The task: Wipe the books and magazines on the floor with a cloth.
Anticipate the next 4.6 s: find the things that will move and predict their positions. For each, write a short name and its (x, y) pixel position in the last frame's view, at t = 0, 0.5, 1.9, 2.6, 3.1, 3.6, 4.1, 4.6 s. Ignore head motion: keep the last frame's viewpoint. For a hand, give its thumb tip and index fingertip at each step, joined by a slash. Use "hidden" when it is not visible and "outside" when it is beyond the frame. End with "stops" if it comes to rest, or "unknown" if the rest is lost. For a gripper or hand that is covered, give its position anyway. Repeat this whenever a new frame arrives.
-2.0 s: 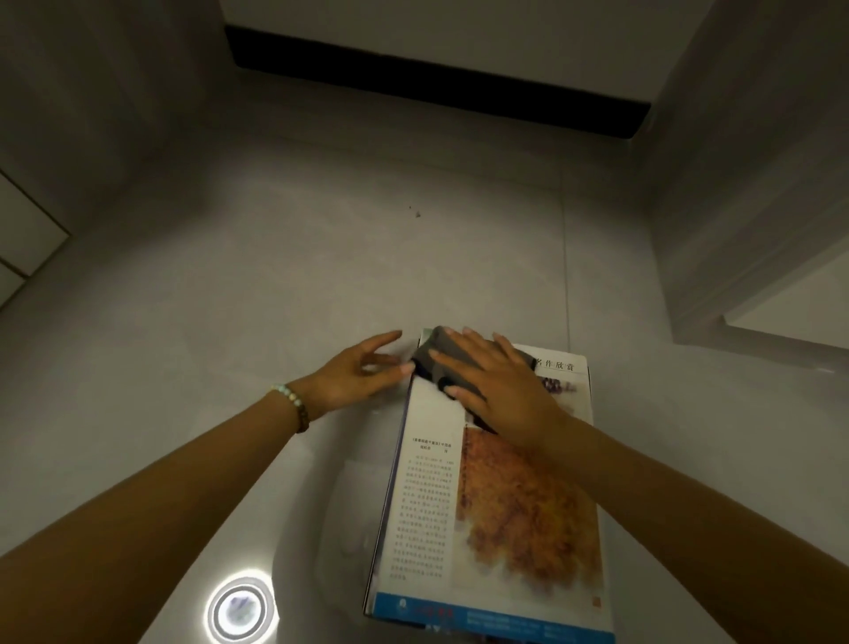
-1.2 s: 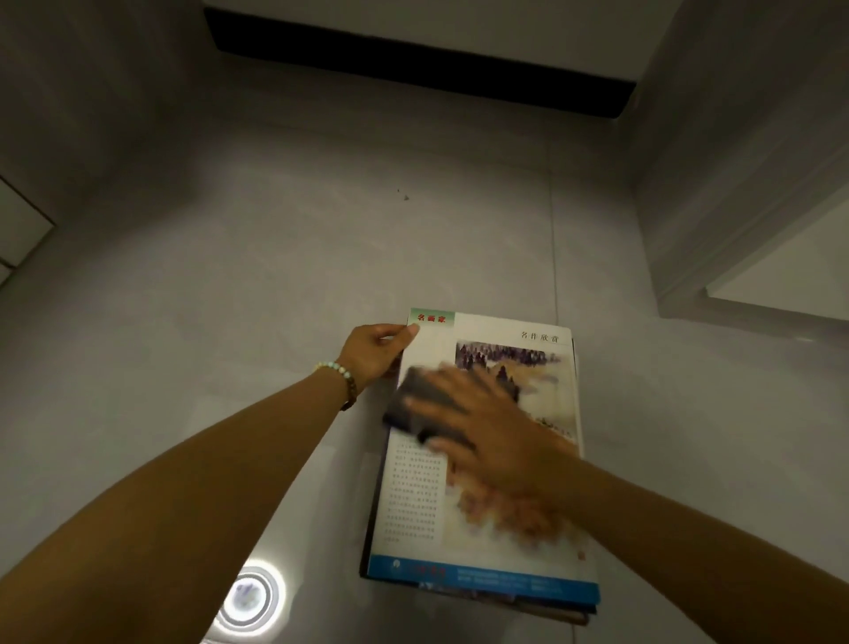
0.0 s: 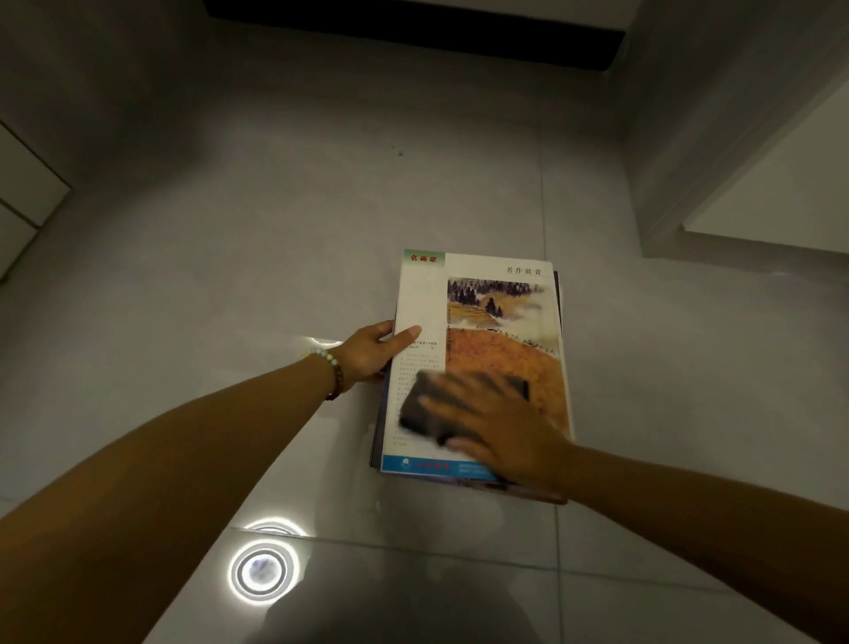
folded grey and blue cloth: (458, 406) (514, 413) (502, 273) (565, 270) (556, 249) (595, 283) (584, 304) (685, 234)
white magazine with red title and landscape art: (478, 364) (478, 364) (478, 364) (484, 356) (498, 329) (520, 285) (512, 280) (598, 169)
left hand: (419, 328)/(421, 330) (422, 331)/(417, 327) (449, 306)/(436, 267) (527, 228)/(519, 241) (520, 184)/(518, 203) (580, 202)/(517, 208) (519, 205)/(527, 240) (583, 96)/(582, 124)
right hand: (445, 433)/(424, 390) (493, 418)/(483, 377) (482, 278)/(474, 251) (573, 240)/(545, 252) (541, 226)/(546, 205) (578, 250)/(581, 233) (560, 291)/(563, 253) (692, 187)/(685, 166)

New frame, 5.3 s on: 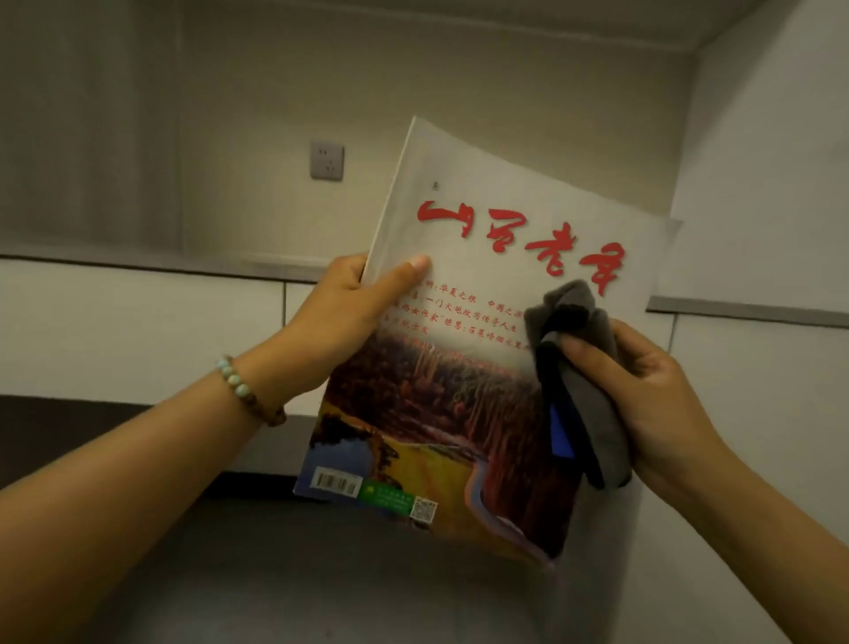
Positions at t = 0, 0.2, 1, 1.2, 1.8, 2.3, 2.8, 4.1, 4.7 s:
folded grey and blue cloth: (578, 388) (547, 343) (487, 254) (481, 263) (473, 386) outside outside outside outside
white magazine with red title and landscape art: (478, 343) (455, 223) (426, 245) (433, 249) (433, 260) hidden hidden hidden hidden
left hand: (422, 253)/(427, 268) (385, 154)/(389, 173) (399, 241)/(371, 223) (425, 266)/(412, 255) (388, 374)/(359, 320) outside outside outside outside
right hand: (566, 345)/(553, 320) (523, 297)/(517, 279) (460, 230)/(467, 233) (456, 244)/(463, 242) (450, 361)/(447, 343) outside outside outside outside

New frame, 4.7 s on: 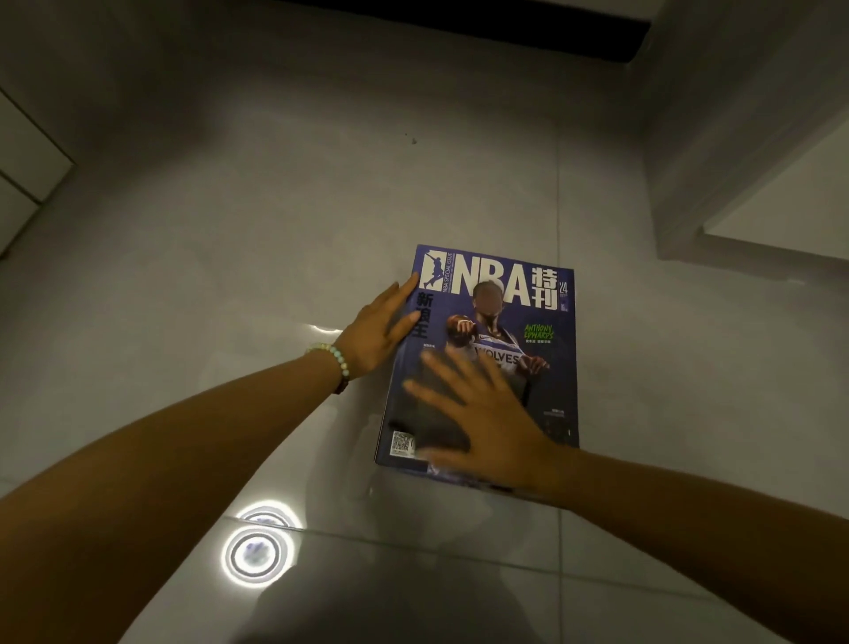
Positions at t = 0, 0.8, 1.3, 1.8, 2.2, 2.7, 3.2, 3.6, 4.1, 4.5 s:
folded grey and blue cloth: (454, 422) (530, 406) (553, 354) (547, 293) (537, 268) (591, 300) (630, 288) (562, 271) (707, 139) (563, 260)
purple and white NBA magazine with Wolves and Knicks covers: (484, 365) (484, 365) (484, 365) (484, 365) (484, 365) (506, 354) (524, 346) (520, 351) (572, 334) (519, 361)
left hand: (427, 310)/(418, 270) (449, 321)/(445, 274) (484, 323)/(480, 286) (477, 295)/(469, 259) (476, 292)/(467, 256) (525, 333)/(510, 288) (559, 237)/(558, 262) (515, 233)/(538, 257) (560, 166)/(587, 219) (464, 236)/(462, 252)
right hand: (415, 445)/(408, 374) (489, 417)/(501, 362) (514, 359)/(537, 309) (512, 302)/(524, 259) (502, 267)/(511, 240) (580, 306)/(583, 282) (650, 260)/(620, 265) (579, 247)/(554, 241) (777, 71)/(721, 90) (568, 232)/(558, 221)

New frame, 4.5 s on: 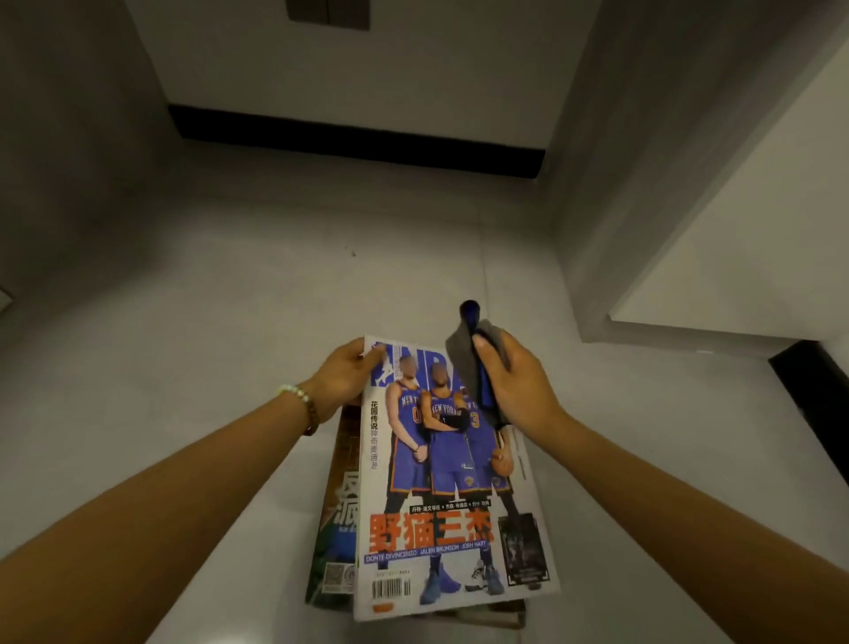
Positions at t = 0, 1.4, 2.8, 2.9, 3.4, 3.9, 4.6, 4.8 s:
folded grey and blue cloth: (478, 364) (436, 377) (428, 541) (473, 507) (503, 487) (496, 418) (493, 376) (504, 421)
left hand: (389, 347)/(391, 360) (366, 352)/(381, 355) (387, 432)/(388, 390) (389, 432)/(389, 390) (422, 435)/(420, 391) (462, 402)/(459, 368) (484, 348)/(468, 358) (489, 341)/(474, 354)
right hand: (477, 340)/(470, 329) (406, 381)/(410, 345) (399, 564)/(390, 501) (442, 517)/(443, 467) (492, 493)/(496, 446) (490, 421)/(497, 383) (492, 370)/(505, 346) (505, 414)/(513, 387)

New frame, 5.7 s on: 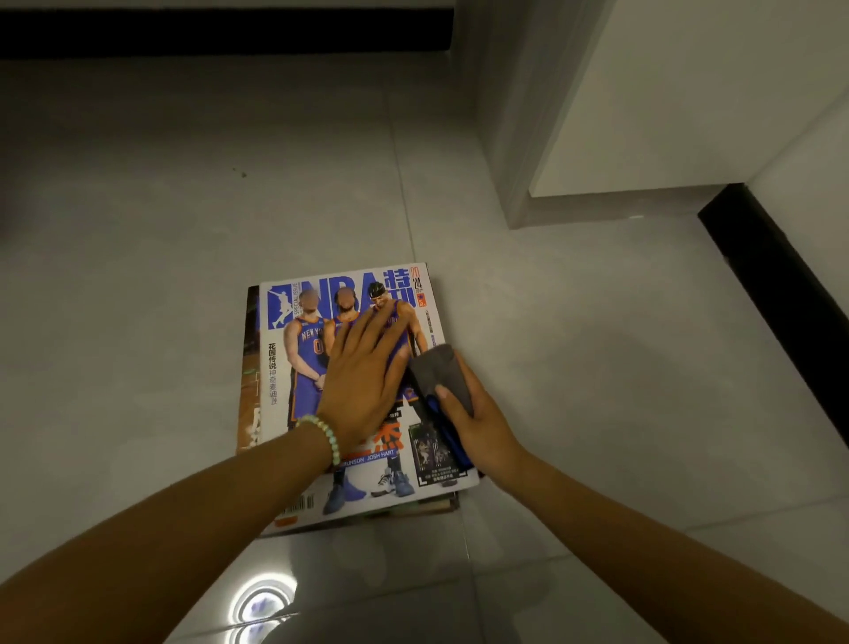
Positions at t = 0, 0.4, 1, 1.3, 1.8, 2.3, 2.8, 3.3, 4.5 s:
folded grey and blue cloth: (443, 398) (461, 480) (413, 439) (407, 376) (516, 17) hidden hidden hidden hidden
purple and white NBA magazine with Wolves and Knicks covers: (361, 385) (356, 391) (332, 398) (321, 383) outside hidden hidden hidden hidden
left hand: (403, 347)/(402, 310) (402, 356)/(395, 321) (409, 313)/(403, 325) (346, 291)/(353, 298) outside unknown
right hand: (435, 390)/(441, 354) (451, 468)/(463, 417) (403, 404)/(386, 374) (402, 341)/(386, 326) outside unknown

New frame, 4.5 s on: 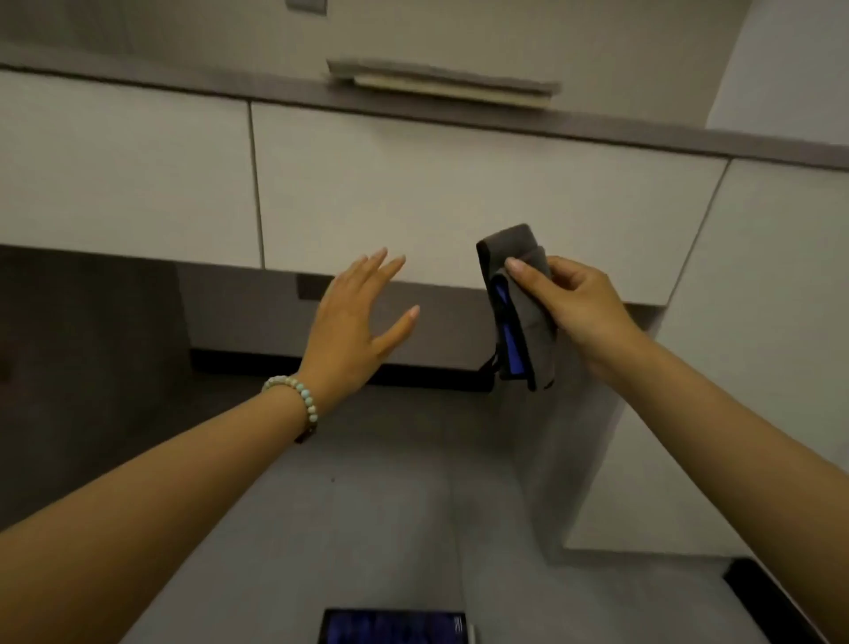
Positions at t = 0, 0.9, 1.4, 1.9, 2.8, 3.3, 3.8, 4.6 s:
folded grey and blue cloth: (516, 305) outside (380, 639) outside outside outside outside outside
left hand: (417, 307)/(401, 252) outside/(335, 624) (288, 621)/(320, 634) (293, 620)/(320, 629) outside outside outside outside
right hand: (508, 264)/(503, 278) outside outside/(347, 611) outside outside outside outside outside

